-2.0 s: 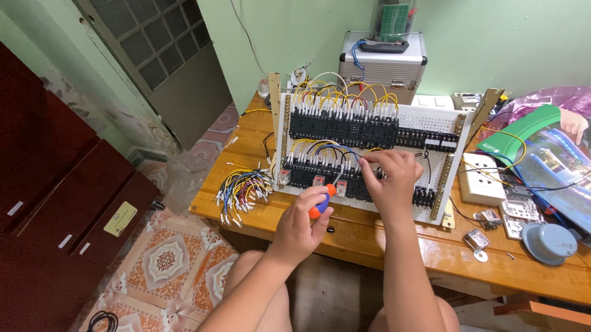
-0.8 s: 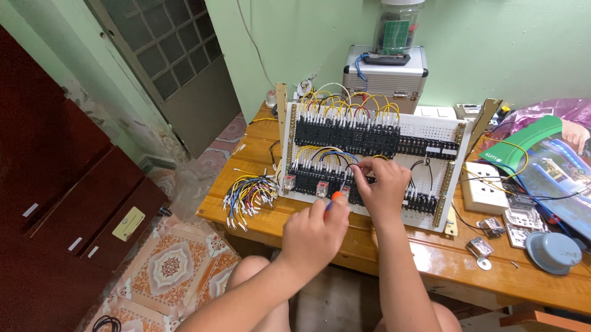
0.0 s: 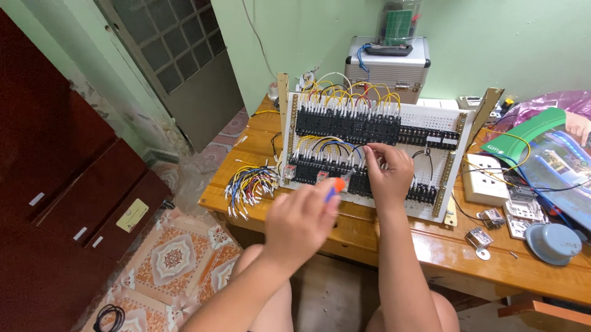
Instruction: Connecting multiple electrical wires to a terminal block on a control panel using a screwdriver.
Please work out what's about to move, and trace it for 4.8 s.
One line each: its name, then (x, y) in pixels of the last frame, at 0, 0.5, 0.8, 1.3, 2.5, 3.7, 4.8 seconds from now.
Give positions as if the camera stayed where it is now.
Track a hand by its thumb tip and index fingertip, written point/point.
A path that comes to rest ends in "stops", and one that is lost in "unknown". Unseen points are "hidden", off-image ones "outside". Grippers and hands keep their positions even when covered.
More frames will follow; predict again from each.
orange and blue screwdriver: (338, 185) (302, 272) (286, 311) (290, 315) (254, 157) (263, 159) (279, 168)
left hand: (337, 200)/(334, 181) (282, 294)/(285, 295) (278, 308)/(275, 314) (284, 310)/(288, 312) (210, 155)/(203, 136) (261, 152)/(241, 151) (282, 168)/(271, 168)
right hand: (369, 146)/(369, 145) (282, 202)/(284, 204) (255, 172)/(257, 175) (268, 177)/(263, 176) (437, 188)/(436, 184) (304, 136)/(302, 138) (314, 147)/(313, 147)

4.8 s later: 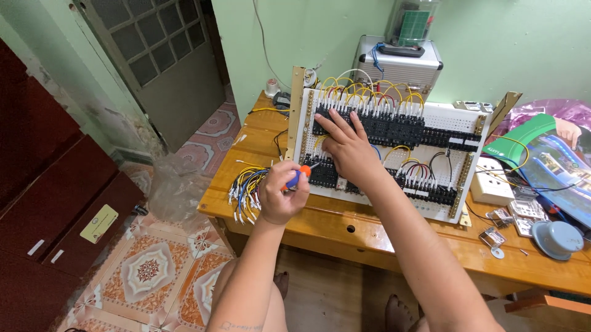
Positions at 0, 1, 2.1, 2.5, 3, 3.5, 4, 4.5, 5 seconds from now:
orange and blue screwdriver: (302, 172) (311, 178) (316, 175) (307, 172) (307, 173) (309, 172) (308, 172) (312, 173) (321, 175)
left hand: (304, 172)/(294, 173) (319, 189)/(320, 189) (321, 179)/(316, 176) (313, 174)/(303, 167) (315, 183)/(295, 151) (310, 180)/(299, 148) (309, 181)/(301, 154) (313, 182)/(314, 162) (321, 189)/(321, 167)
right hand: (327, 149)/(327, 149) (323, 152)/(323, 152) (321, 150)/(325, 148) (325, 147)/(324, 149) (323, 148)/(324, 149) (325, 149)/(325, 148) (324, 143)/(323, 141) (390, 119)/(383, 116) (330, 158)/(329, 152)

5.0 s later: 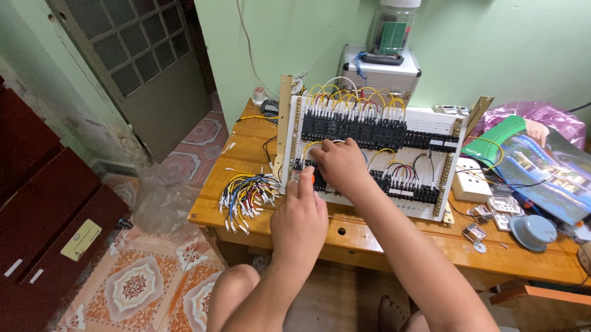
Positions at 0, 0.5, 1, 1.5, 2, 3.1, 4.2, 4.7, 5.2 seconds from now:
left hand: (312, 193)/(311, 171) (316, 186)/(307, 174) (316, 181)/(302, 168) (315, 179)/(298, 163) (321, 188)/(298, 154) (311, 181)/(285, 156) (312, 186)/(307, 175) (320, 185)/(320, 168) (319, 188)/(313, 161)

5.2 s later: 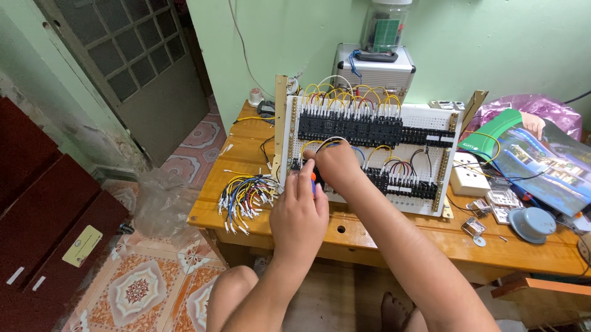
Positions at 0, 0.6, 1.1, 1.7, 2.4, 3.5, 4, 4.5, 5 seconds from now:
orange and blue screwdriver: (313, 178) (305, 172) (305, 179) (316, 182) (301, 177) (320, 177) (318, 177) stops
left hand: (316, 186)/(310, 159) (317, 181)/(321, 162) (311, 184)/(297, 158) (327, 185)/(312, 172) (306, 174)/(296, 175) (319, 189)/(320, 167) (319, 188)/(316, 174) (323, 195)/(309, 161) (320, 184)/(308, 162)
right hand: (326, 164)/(308, 158) (322, 165)/(308, 160) (321, 163)/(309, 160) (320, 164)/(307, 161) (327, 158)/(315, 159) (332, 168)/(324, 160) (317, 155)/(321, 157) (322, 157)/(318, 157) (321, 157)/(316, 157)

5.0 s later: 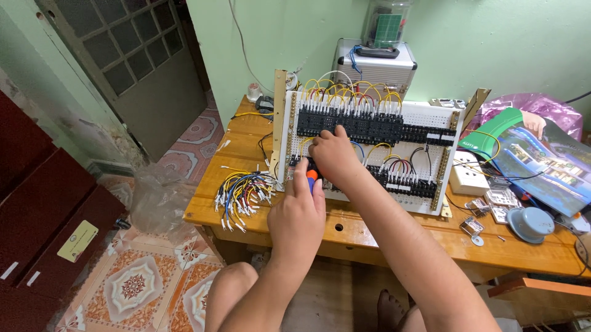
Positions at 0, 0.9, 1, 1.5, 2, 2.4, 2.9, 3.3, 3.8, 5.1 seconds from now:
orange and blue screwdriver: (311, 176) (318, 177) (317, 177) (313, 176) (321, 180) (323, 182) (324, 178) (319, 176) hidden (320, 176)
left hand: (318, 182)/(305, 160) (318, 189)/(314, 153) (320, 186)/(322, 167) (325, 177)/(314, 168) (326, 180)/(325, 173) (326, 181)/(327, 178) (328, 202)/(337, 186) (328, 180)/(310, 164) (330, 193)/(333, 161) (322, 187)/(318, 159)
right hand: (319, 155)/(314, 155) (317, 156)/(315, 155) (319, 156)/(317, 156) (325, 159)/(320, 156) (335, 164)/(340, 163) (338, 151)/(337, 148) (328, 156)/(324, 153) (325, 157)/(323, 154) (325, 157)/(322, 155) (323, 150)/(324, 150)

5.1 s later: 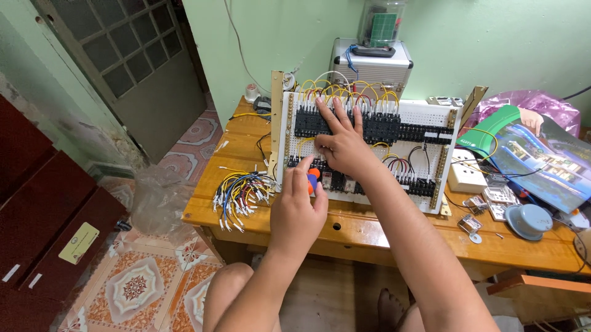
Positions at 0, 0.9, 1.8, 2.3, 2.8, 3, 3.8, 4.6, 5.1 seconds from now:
orange and blue screwdriver: (313, 175) (315, 174) (319, 178) (317, 178) (331, 180) (336, 178) (333, 175) (352, 179) (351, 178)
white jumper wire: hidden hidden hidden hidden (378, 150) (361, 134) stops
left hand: (316, 186)/(311, 158) (315, 184)/(316, 176) (327, 187)/(312, 159) (321, 188)/(303, 156) (333, 194)/(326, 173) (342, 191)/(341, 179) (332, 185)/(332, 178) (357, 198)/(369, 184) (361, 186)/(353, 180)
right hand: (319, 149)/(319, 149) (328, 156)/(326, 152) (324, 155)/(322, 155) (330, 138)/(326, 137) (379, 165)/(376, 152) (381, 175)/(384, 152) (365, 176)/(361, 170) (362, 176)/(361, 168) (359, 181)/(358, 169)

